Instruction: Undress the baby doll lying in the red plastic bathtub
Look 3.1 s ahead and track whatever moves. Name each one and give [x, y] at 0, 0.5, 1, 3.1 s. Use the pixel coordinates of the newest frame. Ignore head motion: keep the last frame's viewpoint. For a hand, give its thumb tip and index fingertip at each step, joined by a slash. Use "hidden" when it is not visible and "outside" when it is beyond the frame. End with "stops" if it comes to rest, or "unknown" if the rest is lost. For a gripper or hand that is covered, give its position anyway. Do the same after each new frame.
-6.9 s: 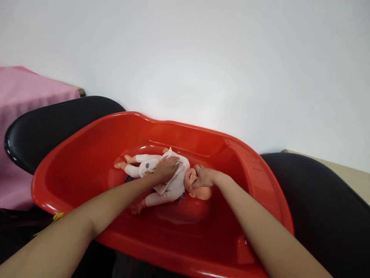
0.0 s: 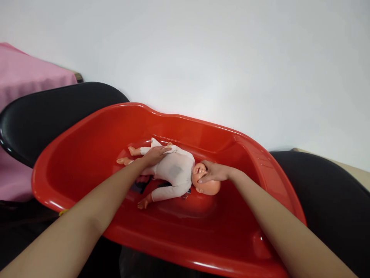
small white cloth: [160, 147] [146, 144] [181, 155] [185, 156]
left hand: [166, 153]/[173, 149] [157, 145]/[158, 142] [188, 162]/[193, 159] [194, 166]/[195, 165]

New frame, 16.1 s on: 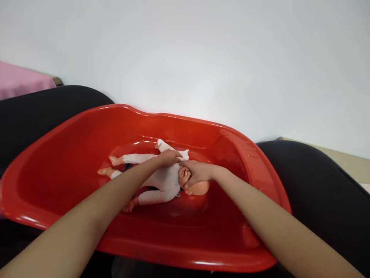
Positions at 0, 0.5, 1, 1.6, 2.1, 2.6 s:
small white cloth: [175, 153] hidden hidden [153, 152] [135, 153] [154, 148]

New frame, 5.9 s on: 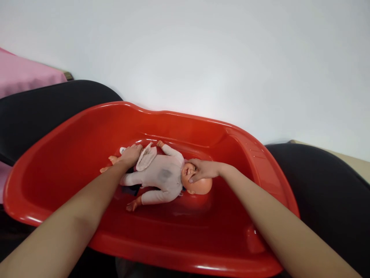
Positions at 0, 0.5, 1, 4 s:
small white cloth: hidden [147, 154] hidden [180, 164]

